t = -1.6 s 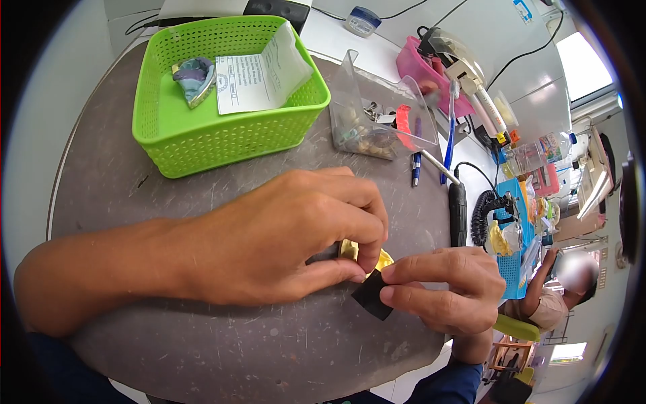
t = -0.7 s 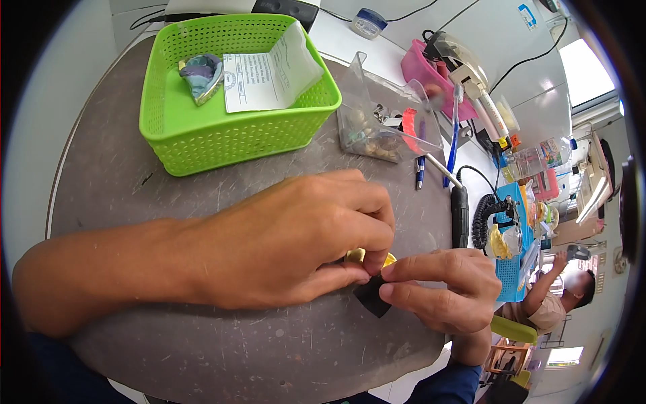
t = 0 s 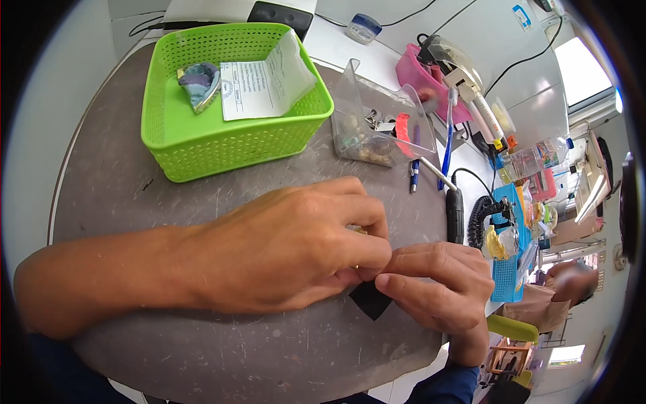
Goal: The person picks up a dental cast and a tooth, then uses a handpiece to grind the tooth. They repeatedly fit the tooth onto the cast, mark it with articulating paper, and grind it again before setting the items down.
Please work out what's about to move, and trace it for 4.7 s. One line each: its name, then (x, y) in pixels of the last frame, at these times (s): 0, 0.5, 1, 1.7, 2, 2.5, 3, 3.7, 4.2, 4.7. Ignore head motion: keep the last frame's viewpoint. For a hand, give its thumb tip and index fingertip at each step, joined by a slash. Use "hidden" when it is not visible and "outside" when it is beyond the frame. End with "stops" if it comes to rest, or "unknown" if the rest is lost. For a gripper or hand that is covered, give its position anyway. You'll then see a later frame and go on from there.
yellow dental cast: hidden hidden hidden (350, 256) (376, 266) (368, 253) (369, 245) (350, 178) stops
black articulating paper: (369, 298) (369, 296) (374, 293) (378, 283) (408, 204) (387, 209) stops
black dental handpiece: (454, 219) (454, 219) (454, 219) (454, 219) (454, 219) (454, 219) (454, 219) (498, 219) (485, 289) (470, 303)
left hand: (347, 283)/(361, 276) (349, 282)/(357, 274) (348, 281)/(357, 271) (351, 280)/(358, 270) (348, 281)/(354, 268) (349, 272)/(352, 260) (365, 269)/(364, 251) (397, 309)/(396, 301) (400, 244)/(396, 234) (389, 247)/(386, 235)
right hand: (386, 292)/(377, 278) (383, 283)/(382, 277) (387, 275)/(387, 271) (398, 266)/(394, 261) (427, 210)/(423, 199) (385, 272)/(394, 243) (408, 260)/(435, 233) (486, 236)/(472, 246) (455, 262)/(447, 214) (405, 285)/(447, 246)

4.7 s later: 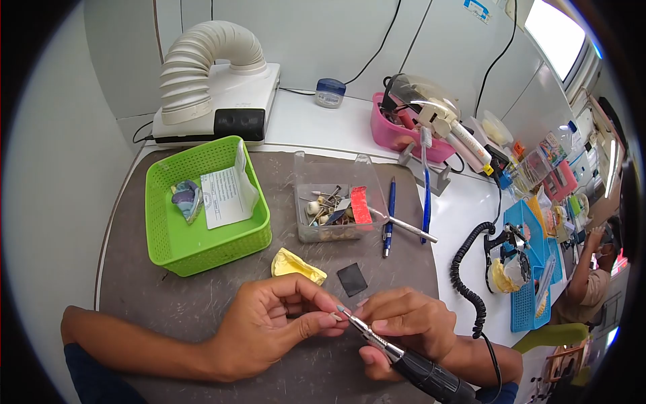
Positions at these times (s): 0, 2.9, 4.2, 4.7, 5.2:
left hand: (330, 320)/(330, 309) (331, 320)/(337, 311) (330, 323)/(342, 305) (329, 323)/(341, 307) unknown
right hand: (354, 348)/(376, 320) (344, 354)/(368, 330) (349, 358)/(376, 337) (347, 351)/(372, 329) (345, 350)/(370, 331)

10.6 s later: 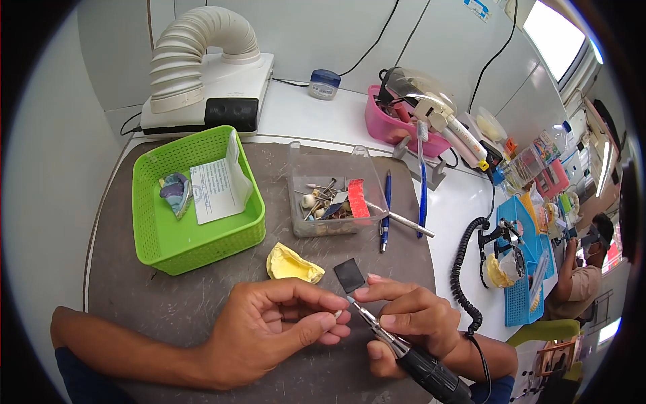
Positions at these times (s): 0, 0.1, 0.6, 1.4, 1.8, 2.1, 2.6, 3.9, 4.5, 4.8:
black dental handpiece: (415, 362) (415, 362) (415, 362) (408, 366) (407, 366) (409, 365) (406, 367) (485, 305) (422, 298) (415, 290)
small white tooth: (337, 314) (337, 314) (338, 314) (339, 317) (339, 317) (341, 316) (339, 317) (337, 320) (339, 327) (339, 327)

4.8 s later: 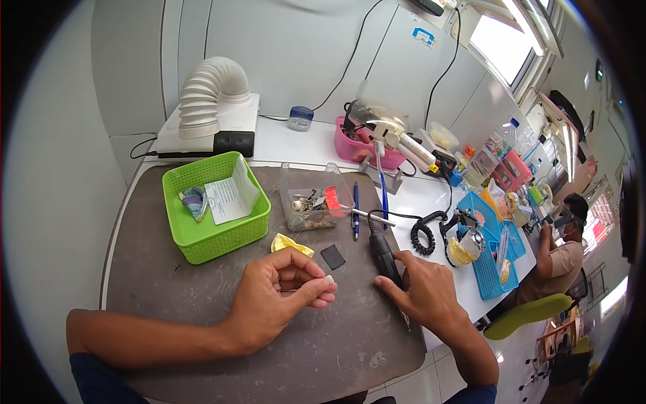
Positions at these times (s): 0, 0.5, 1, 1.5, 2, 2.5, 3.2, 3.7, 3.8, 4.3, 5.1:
yellow dental cast: (290, 245) (290, 245) (296, 255) (311, 283) (311, 283) (311, 285) stops
black dental handpiece: (387, 267) (380, 247) stops
small white tooth: (329, 280) (328, 275) (345, 252) (332, 270) (322, 280) stops
left hand: (326, 282)/(321, 277) (315, 275)/(313, 260) (284, 277)/(295, 248) (318, 303)/(312, 276) (323, 302)/(313, 276) (321, 305)/(313, 276) (324, 300)/(314, 274) (320, 300)/(313, 273) (320, 300)/(314, 273) (321, 301)/(314, 275) (319, 299)/(310, 283)
right hand: (382, 281)/(398, 255) (333, 280)/(330, 268) (348, 256)/(343, 246) (336, 272)/(331, 260) (329, 286)/(326, 275) (327, 285)/(326, 268) (329, 287)/(328, 269) (330, 295)/(329, 261) (330, 296)/(330, 262) (331, 298)/(329, 265) (330, 301)/(325, 270)

